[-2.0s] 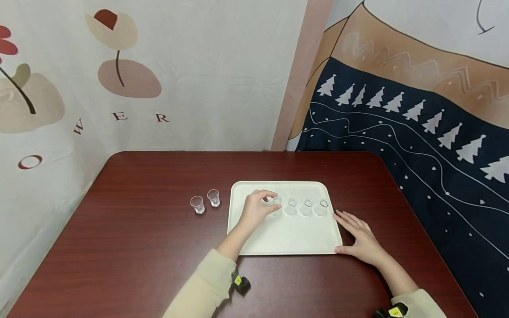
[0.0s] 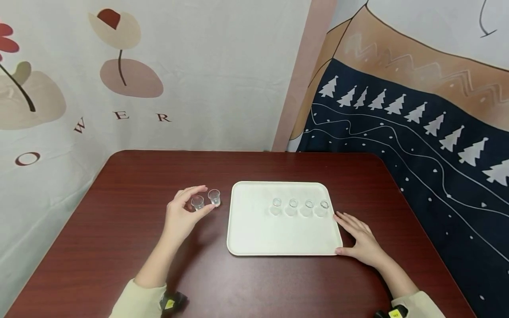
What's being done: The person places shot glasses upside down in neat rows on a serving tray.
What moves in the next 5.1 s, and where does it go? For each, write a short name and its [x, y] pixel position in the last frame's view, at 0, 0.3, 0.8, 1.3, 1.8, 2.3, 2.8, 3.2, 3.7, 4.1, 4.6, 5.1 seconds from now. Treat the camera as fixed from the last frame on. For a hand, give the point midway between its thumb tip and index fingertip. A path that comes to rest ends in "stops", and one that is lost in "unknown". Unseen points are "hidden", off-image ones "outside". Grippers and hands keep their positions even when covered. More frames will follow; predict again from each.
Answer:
clear shot glass: [197, 203] [197, 203] [198, 204] [198, 205] [196, 205] [196, 204] [210, 204] [226, 201] [241, 205] [253, 206] [260, 207] [261, 208]
left hand: [203, 198] [192, 199] [190, 204] [192, 208] [193, 210] [192, 211] [203, 209] [217, 200] [237, 199] [249, 200] [256, 202] [258, 203]

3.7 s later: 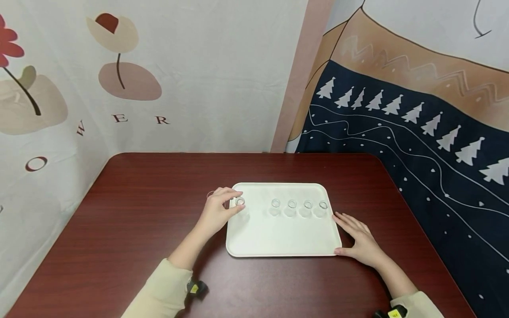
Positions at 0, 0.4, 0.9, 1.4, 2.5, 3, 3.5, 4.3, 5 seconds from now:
clear shot glass: [240, 206] [252, 207] [259, 208] stops
left hand: [236, 200] [248, 201] [255, 203] [257, 204] [222, 197] [202, 196] [205, 202] stops

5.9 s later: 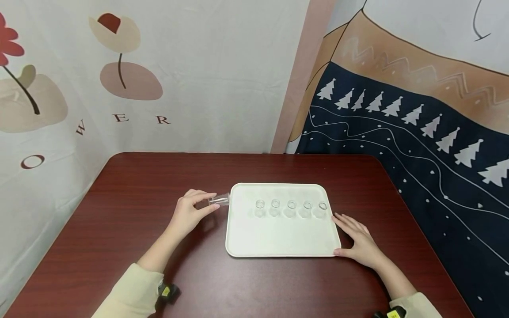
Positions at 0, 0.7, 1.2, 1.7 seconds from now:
clear shot glass: [220, 201] [233, 204] [239, 208] [242, 209]
left hand: [210, 202] [228, 200] [236, 203] [237, 205]

